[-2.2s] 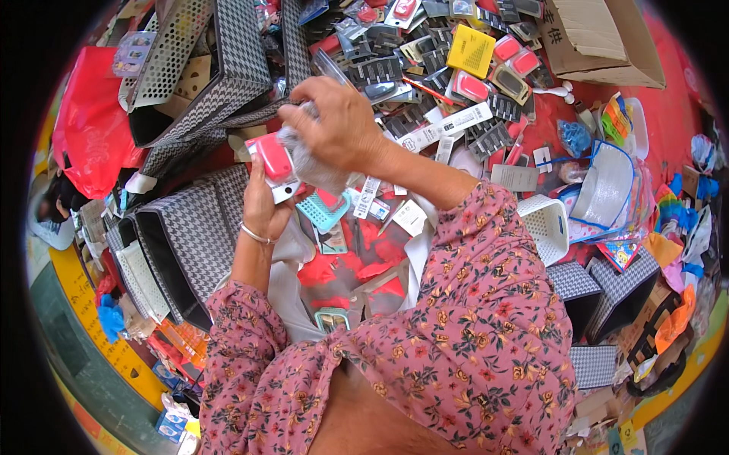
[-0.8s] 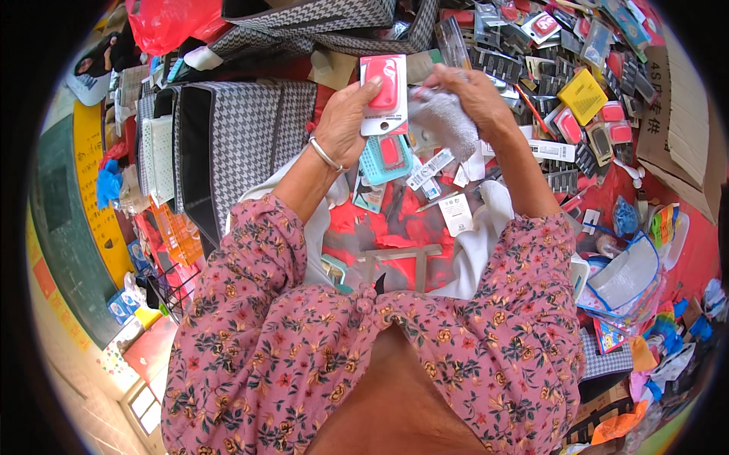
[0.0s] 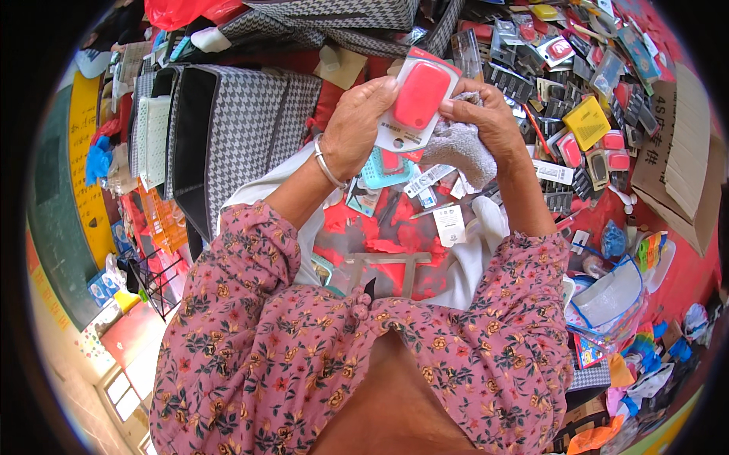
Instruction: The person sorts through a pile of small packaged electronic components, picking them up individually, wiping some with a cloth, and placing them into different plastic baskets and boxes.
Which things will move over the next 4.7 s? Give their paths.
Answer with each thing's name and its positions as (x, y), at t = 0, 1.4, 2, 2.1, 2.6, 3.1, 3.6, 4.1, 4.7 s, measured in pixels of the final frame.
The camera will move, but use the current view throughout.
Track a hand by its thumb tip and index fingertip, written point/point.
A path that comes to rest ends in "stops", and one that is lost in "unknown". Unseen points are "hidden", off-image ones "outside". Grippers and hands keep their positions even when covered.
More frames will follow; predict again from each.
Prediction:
grey wiping cloth: (461, 150) (443, 84) (508, 99) (496, 100) (463, 120) (460, 122) (455, 129) (457, 128) (468, 141)
packaged pink key cover: (418, 100) hidden (427, 111) (426, 110) (419, 104) (418, 105) (419, 107) (415, 105) (418, 115)
left hand: (395, 82)/(419, 92) (420, 117)/(431, 102) (416, 124)/(430, 97) (417, 122)/(429, 94) (417, 116)/(424, 90) (413, 115)/(419, 90) (414, 118)/(423, 92) (413, 115)/(420, 92) (411, 117)/(427, 102)
right hand: (446, 105)/(444, 105) (413, 116)/(415, 110) (543, 69)/(544, 70) (531, 67)/(531, 66) (470, 70)/(467, 72) (460, 73)/(454, 76) (453, 78)/(448, 80) (457, 81)/(450, 81) (451, 97)/(437, 69)

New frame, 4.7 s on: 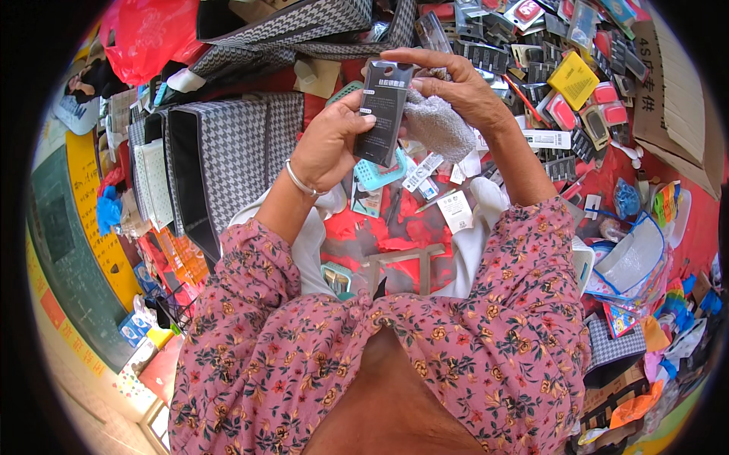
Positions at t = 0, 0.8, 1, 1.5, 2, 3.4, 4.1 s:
grey wiping cloth: (439, 125) (356, 114) (434, 76) (372, 80) (400, 161) (467, 146) (469, 152)
packaged pink key cover: (383, 111) (366, 147) (366, 120) (358, 110) (334, 105) (371, 160) (366, 159)
left hand: (375, 115)/(391, 95) (357, 98)/(394, 110) (340, 92)/(397, 101) (336, 93)/(364, 85) (317, 85)/(339, 76) (360, 153)/(362, 154) (362, 161)/(354, 161)
right hand: (410, 85)/(390, 60) (355, 87)/(363, 77) (440, 35)/(449, 34) (378, 75)/(383, 72) (368, 116)/(371, 116) (453, 109)/(458, 113) (456, 116)/(464, 117)

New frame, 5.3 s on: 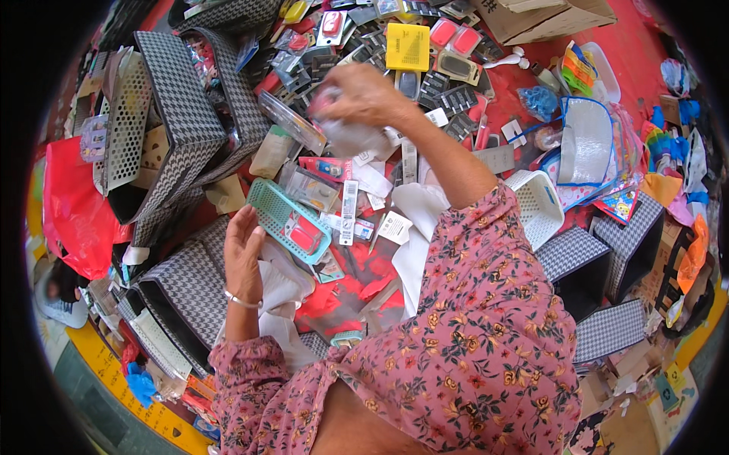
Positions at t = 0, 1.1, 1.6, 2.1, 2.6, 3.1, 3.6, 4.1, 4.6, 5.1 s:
grey wiping cloth: (353, 134) (325, 121) (281, 225) (222, 263) (291, 237) (270, 251) (311, 238) (259, 165) (269, 243) (223, 272)
packaged pink key cover: (325, 102) (277, 219) (237, 214) (222, 200) (206, 183) (201, 185) (253, 210) (227, 179) (235, 203) (266, 192)
left hand: (261, 228)/(244, 205) (241, 198)/(280, 182) (202, 208)/(220, 191) (202, 204)/(213, 196) (167, 205)/(177, 186) (171, 230)/(184, 190) (229, 253)/(238, 215) (204, 216)/(214, 184) (195, 246)/(222, 213) (222, 202)/(240, 184)
right hand: (324, 115)/(332, 95) (308, 91)/(320, 85) (273, 235)/(277, 222) (191, 253)/(190, 241) (240, 203)/(260, 191) (231, 217)/(237, 209) (262, 210)/(278, 196) (264, 156)/(264, 152) (222, 215)/(236, 193) (195, 264)/(203, 243)

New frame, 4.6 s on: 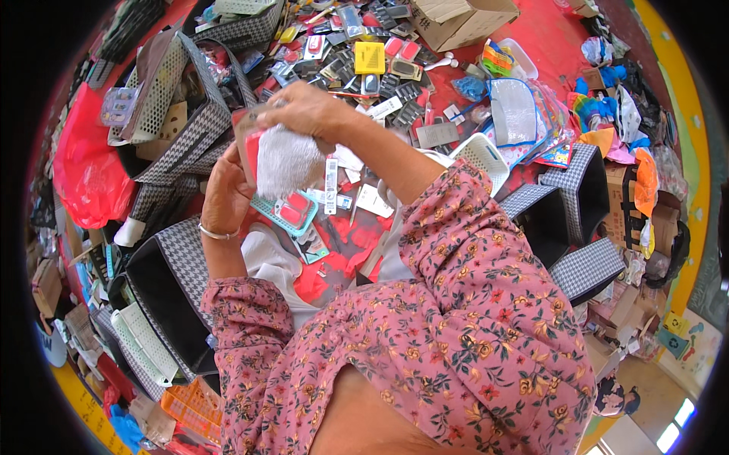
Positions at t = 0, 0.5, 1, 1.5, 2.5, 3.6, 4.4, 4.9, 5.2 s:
grey wiping cloth: (287, 162) (246, 178) (268, 118) (281, 138) (290, 168) (298, 240) (395, 168) (451, 132) (426, 137)
packaged pink key cover: (251, 146) (272, 146) (289, 147) (242, 143) (242, 139) (273, 193) stops
left hand: (224, 154)/(251, 132) (233, 154)/(251, 139) (253, 132)/(281, 120) (205, 148)/(226, 126) (202, 155)/(216, 142) (173, 199)/(178, 185) (189, 188)/(199, 170) (218, 169)/(228, 158) (241, 159)/(252, 153)
right hand: (256, 126)/(262, 123) (223, 166)/(234, 149) (267, 86)/(275, 79) (271, 100)/(285, 95) (258, 140)/(257, 143) (285, 218)/(289, 215) (259, 194)/(260, 193) (442, 113)/(450, 110) (425, 121)/(436, 125)

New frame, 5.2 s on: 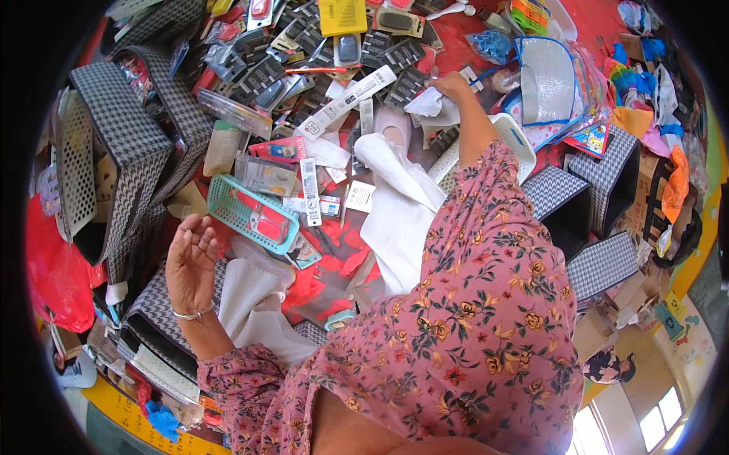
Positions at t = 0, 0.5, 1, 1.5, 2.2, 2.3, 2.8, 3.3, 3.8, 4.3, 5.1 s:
grey wiping cloth: (428, 105) (371, 118) (392, 119) (406, 121) (326, 120) (381, 85) (411, 108) (403, 107) (405, 106) (419, 90) (406, 79)
packaged pink key cover: hidden (352, 68) (245, 226) (241, 232) (239, 235) (239, 234) (244, 231) (244, 238) (250, 235) (251, 238) (260, 236)
left hand: (184, 233)/(195, 213) (206, 217)/(222, 203) (213, 208)/(232, 187) (210, 214)/(229, 195) (207, 221)/(225, 203) (208, 215)/(225, 197) (214, 214)/(232, 198) (216, 218)/(234, 203) (221, 216)/(238, 200) (222, 220)/(239, 203) (232, 218)/(247, 200)
right hand: (427, 86)/(442, 87) (366, 85)/(372, 78) (274, 198)/(244, 180) (412, 98)/(417, 97) (323, 81)/(338, 84) (398, 64)/(397, 68) (409, 87)/(418, 92) (404, 85)/(414, 89) (406, 84)/(407, 84) (422, 69)/(420, 66) (412, 59)/(427, 42)

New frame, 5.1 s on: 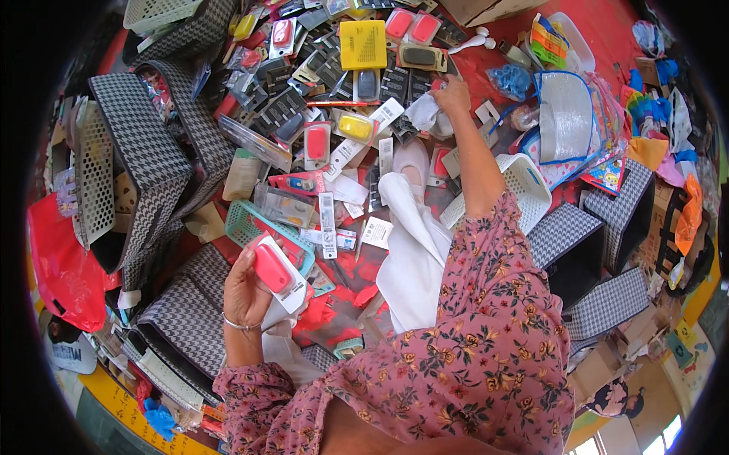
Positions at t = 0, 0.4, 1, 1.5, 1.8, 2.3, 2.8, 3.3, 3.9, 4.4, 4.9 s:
grey wiping cloth: (426, 114) (429, 117) (438, 126) (471, 156) (453, 141) (372, 154) (416, 146) (454, 168) (466, 177) hidden hidden
packaged pink key cover: (439, 85) (441, 87) (445, 97) (450, 130) (434, 107) (316, 129) stops
packaged pink key cover: (426, 127) (426, 127) (426, 127) (426, 127) (426, 127) (426, 127) (425, 134) (424, 141) (327, 173) stops
right hand: (432, 93)/(448, 75) (439, 95)/(447, 78) (449, 103)/(460, 90) (479, 128)/(470, 125) (457, 109)/(448, 101) (382, 128)/(378, 128) (420, 125)/(426, 129) (444, 141)/(438, 141) (466, 145)/(463, 148) (439, 157)/(440, 155) (432, 175)/(434, 156)

